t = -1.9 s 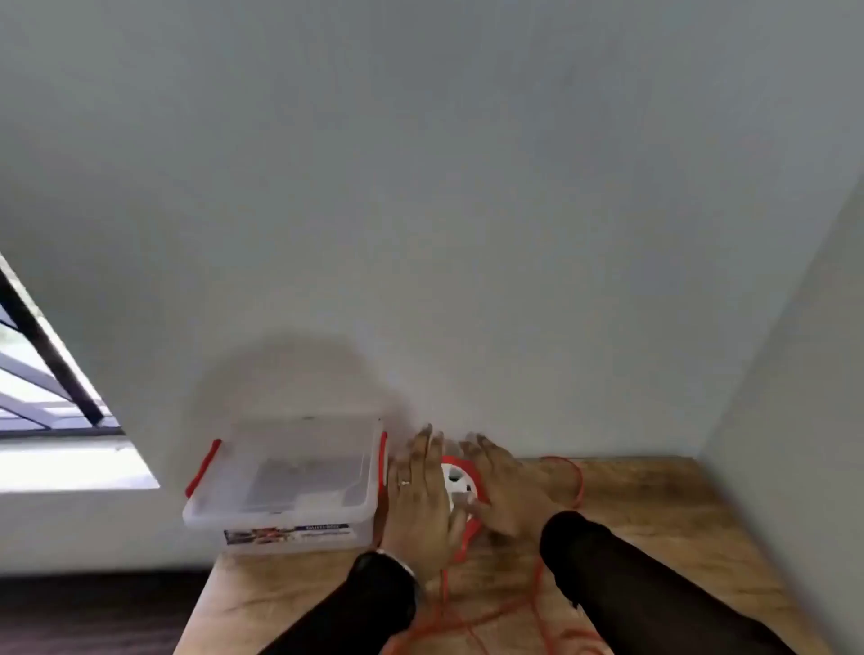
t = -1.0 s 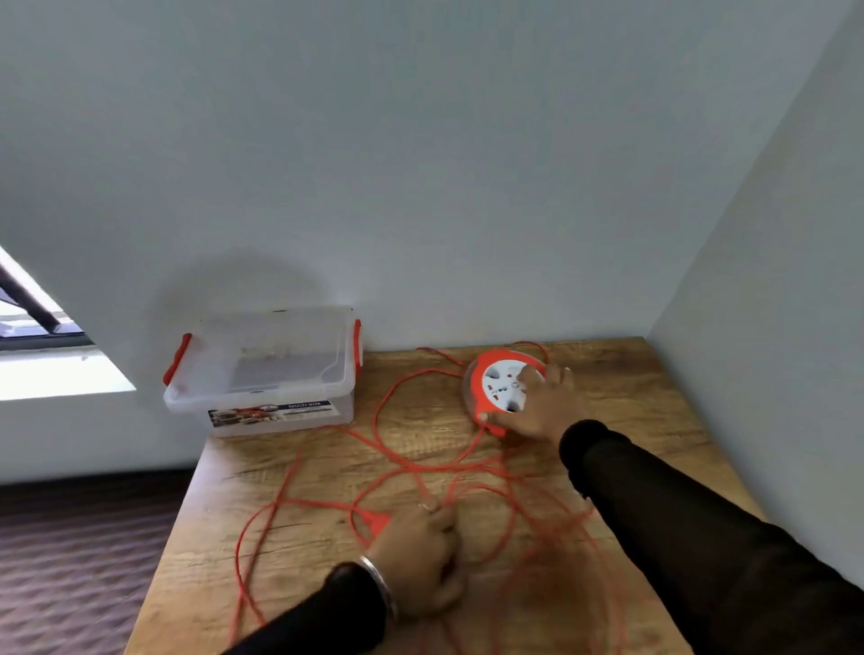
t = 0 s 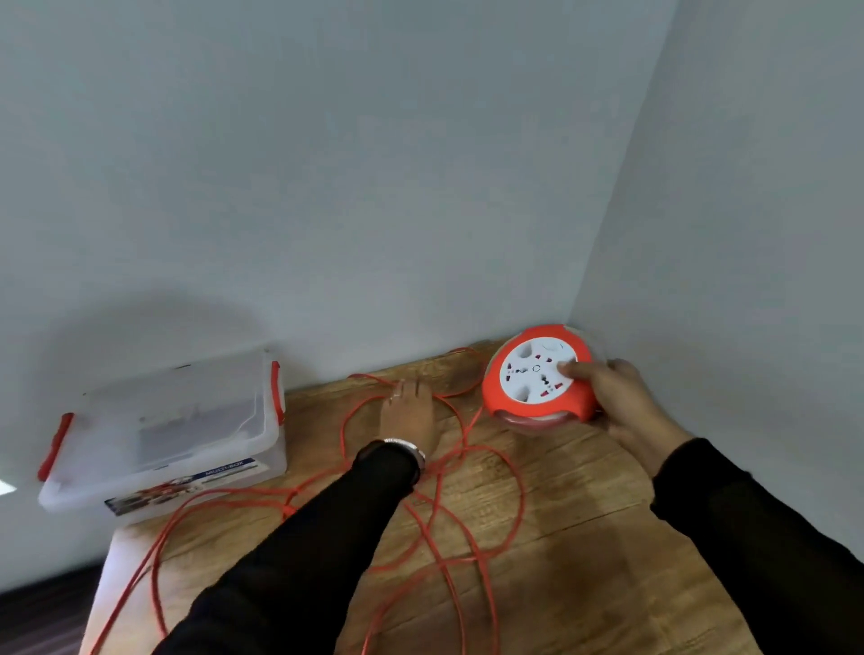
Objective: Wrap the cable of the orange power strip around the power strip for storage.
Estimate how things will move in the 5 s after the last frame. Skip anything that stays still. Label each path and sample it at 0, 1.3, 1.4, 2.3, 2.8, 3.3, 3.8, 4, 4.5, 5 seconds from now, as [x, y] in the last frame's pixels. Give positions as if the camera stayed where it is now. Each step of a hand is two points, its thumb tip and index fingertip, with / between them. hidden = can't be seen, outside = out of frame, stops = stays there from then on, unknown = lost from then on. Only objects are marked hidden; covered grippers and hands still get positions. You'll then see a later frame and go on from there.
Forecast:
round orange and white power strip reel: [540, 377] [503, 427] [507, 421] [603, 468] [555, 514] [541, 538] [549, 549] [540, 535] [547, 527] [559, 506]
orange cable with plug: [398, 486] [353, 546] [349, 566] [362, 460] [348, 495] [348, 495] [348, 495] [348, 495] [348, 495] [356, 512]
left hand: [429, 411]/[421, 379] [301, 471]/[280, 445] [363, 478]/[344, 446] [430, 452]/[430, 426] [533, 549]/[517, 530] [505, 553]/[492, 529] [513, 560]/[503, 539] [512, 558]/[497, 527] [516, 554]/[497, 540] [536, 554]/[517, 530]
right hand: [557, 369]/[568, 366] [525, 413]/[523, 399] [532, 410]/[530, 389] [626, 465]/[621, 458] [568, 570]/[552, 533] [575, 550]/[525, 539] [555, 544]/[512, 563] [544, 534]/[492, 529] [543, 527]/[502, 517] [539, 516]/[538, 456]

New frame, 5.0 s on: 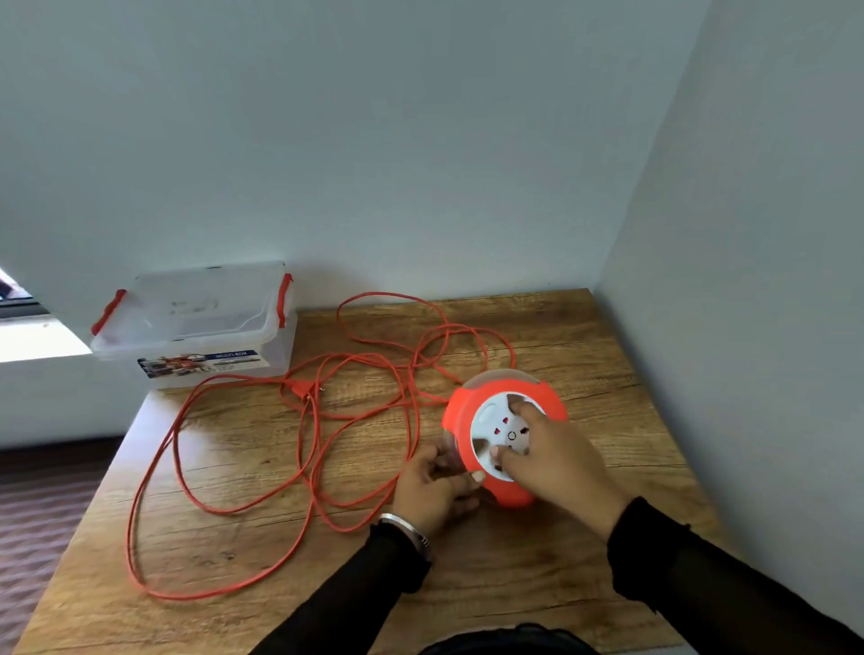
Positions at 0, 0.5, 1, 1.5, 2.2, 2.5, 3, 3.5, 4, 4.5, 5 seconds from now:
round orange and white power strip reel: [505, 435] [507, 434] [502, 474] [513, 408] [572, 305] [582, 63] outside [625, 23] [587, 106] [500, 313] [496, 407]
orange cable with plug: [331, 412] [325, 420] [324, 418] [317, 427] [383, 412] [403, 308] [392, 224] [418, 296] [398, 322] [344, 395] [347, 402]
left hand: [482, 480]/[470, 457] [475, 470]/[468, 452] [466, 475]/[474, 459] [507, 456]/[482, 425] [456, 307]/[460, 309] [429, 123]/[428, 130] outside outside [286, 176]/[273, 175] [490, 371]/[478, 362] [483, 468]/[472, 455]
right hand: [492, 447]/[509, 396] [507, 449]/[513, 452] [523, 485]/[468, 473] [495, 414]/[517, 369] [565, 284]/[583, 265] [550, 49]/outside outside [603, 41]/outside [566, 123]/[572, 43] [477, 330]/[495, 271] [488, 415]/[489, 418]

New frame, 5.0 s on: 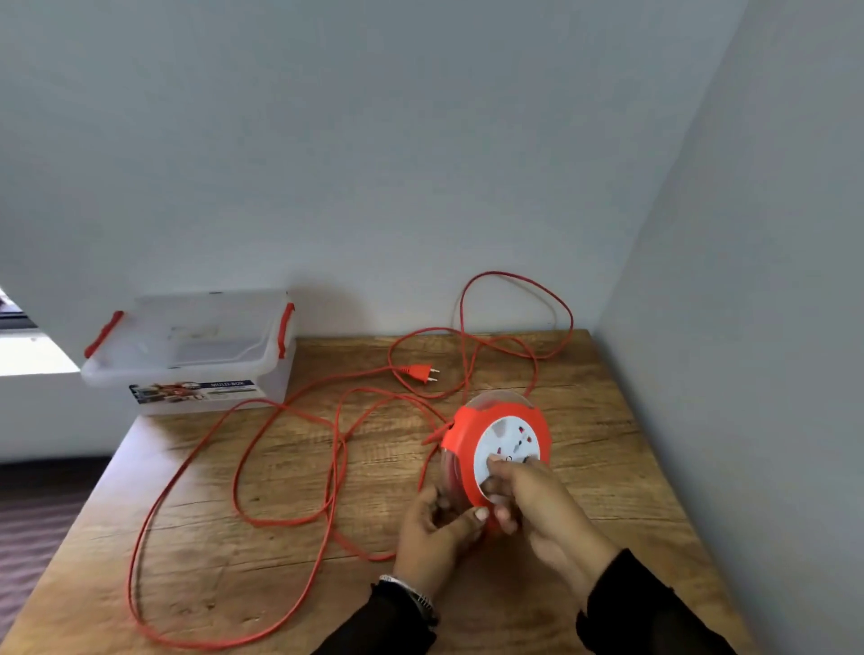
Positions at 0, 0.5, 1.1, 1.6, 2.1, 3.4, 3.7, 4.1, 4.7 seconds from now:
round orange and white power strip reel: [497, 452] [482, 471] [496, 485] [510, 441] [498, 431] [514, 411] [516, 417] [504, 442] [515, 560]
left hand: [482, 517]/[471, 502] [459, 491]/[452, 490] [468, 506]/[459, 470] [489, 499]/[467, 452] [472, 476]/[454, 447] [498, 465]/[477, 423] [496, 474]/[482, 428] [476, 478]/[465, 453] [483, 542]/[491, 531]
right hand: [489, 461]/[489, 463] [513, 489]/[494, 455] [495, 508]/[474, 449] [488, 454]/[521, 421] [505, 455]/[496, 455] [495, 416]/[503, 415] [501, 429]/[494, 430] [513, 461]/[508, 466] [537, 572]/[479, 532]

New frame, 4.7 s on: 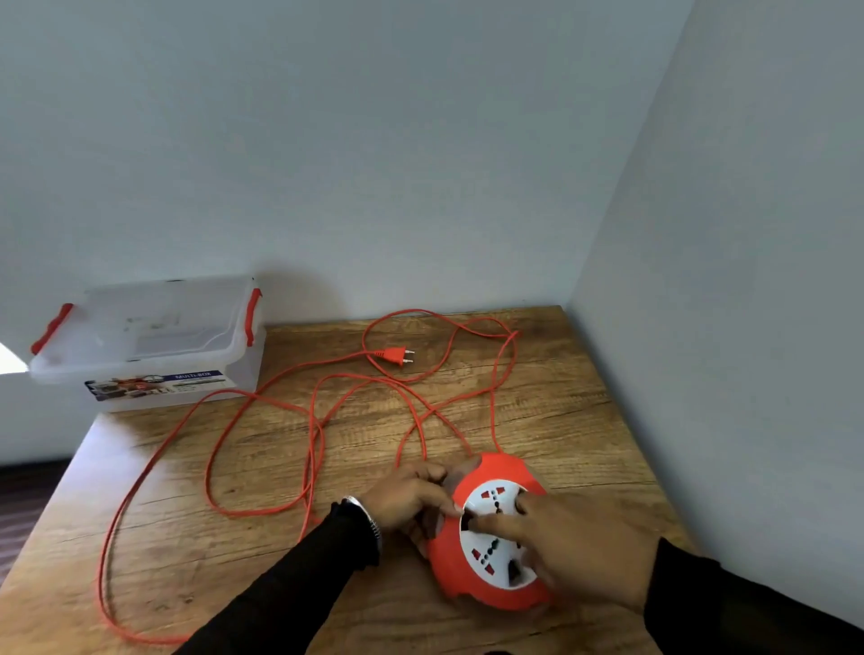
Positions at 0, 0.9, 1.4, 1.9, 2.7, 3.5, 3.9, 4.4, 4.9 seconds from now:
round orange and white power strip reel: [494, 531] [552, 484] [542, 463] [541, 459] [536, 474] [543, 478] [575, 427] [589, 394] [581, 264]
orange cable with plug: [319, 425] [323, 428] [323, 428] [318, 431] [314, 435] [317, 441] [318, 430] [328, 420] [373, 430]
left hand: [463, 515]/[471, 505] [524, 479]/[524, 468] [508, 484]/[506, 461] [503, 480]/[500, 462] [506, 482]/[503, 472] [513, 484]/[510, 470] [500, 435]/[490, 391] [328, 334]/[333, 343] [442, 351]/[441, 333]
right hand: [516, 540]/[458, 506] [564, 497]/[522, 461] [528, 450]/[556, 427] [532, 472]/[524, 479] [549, 485]/[506, 452] [525, 467]/[545, 459] [546, 429]/[573, 385] [564, 397]/[589, 353] [554, 276]/[583, 216]

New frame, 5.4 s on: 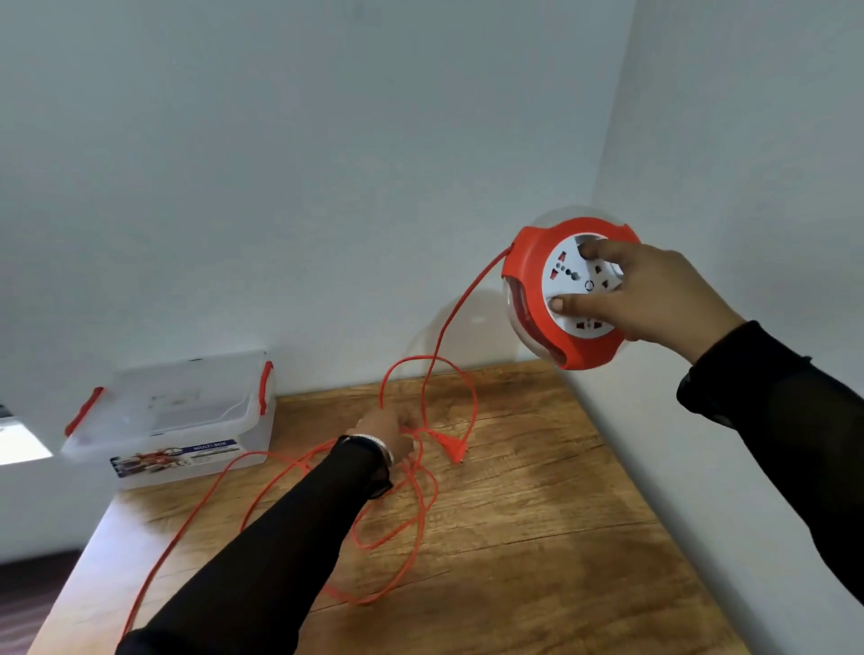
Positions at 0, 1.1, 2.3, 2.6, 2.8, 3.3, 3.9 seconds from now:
round orange and white power strip reel: [574, 290] [549, 390] [522, 494] [505, 487] [497, 481] [494, 475] [499, 489]
orange cable with plug: [385, 473] [328, 485] [296, 489] [288, 501] stops
left hand: [413, 444]/[411, 429] [345, 418]/[335, 412] [456, 494]/[440, 462] [494, 539]/[487, 520] [483, 529]/[469, 509] [477, 528]/[465, 512] [482, 527]/[466, 491]
right hand: [550, 299]/[578, 245] [526, 395]/[545, 350] [503, 510]/[518, 454] [491, 505]/[501, 453] [479, 498]/[508, 457] [497, 492]/[476, 488] [513, 511]/[471, 480]

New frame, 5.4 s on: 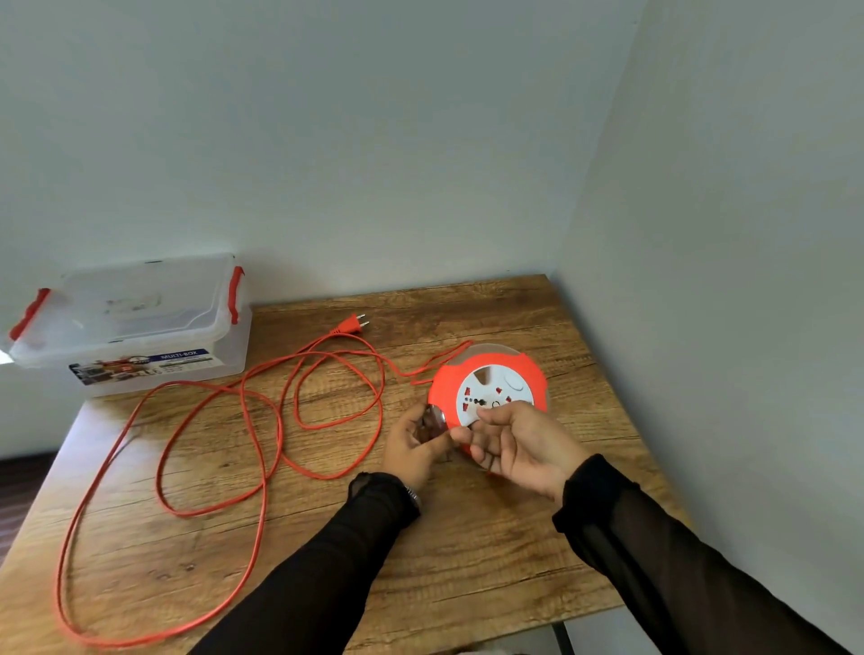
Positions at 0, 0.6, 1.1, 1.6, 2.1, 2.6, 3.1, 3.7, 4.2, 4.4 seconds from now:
round orange and white power strip reel: [489, 397] [488, 410] [485, 412] [490, 408] [505, 390] [517, 386] [505, 394] [493, 389] [479, 384] [489, 407]
orange cable with plug: [263, 421] [258, 420] [255, 418] [257, 417] [256, 425] [253, 410] [238, 423] stops
left hand: [458, 438]/[451, 415] [463, 440]/[455, 411] [463, 443]/[453, 417] [467, 444]/[454, 426] [415, 374]/[411, 383] [403, 350]/[404, 355] [421, 367]/[414, 376] [467, 421]/[450, 406] [455, 423]/[442, 410] [461, 423]/[455, 402]
right hand: [475, 417]/[467, 415] [511, 424]/[468, 419] [504, 420]/[455, 413] [473, 417]/[482, 367] [498, 411]/[495, 362] [506, 405]/[505, 355] [486, 407]/[500, 356] [491, 398]/[503, 358] [483, 410]/[468, 411] [512, 426]/[487, 401]

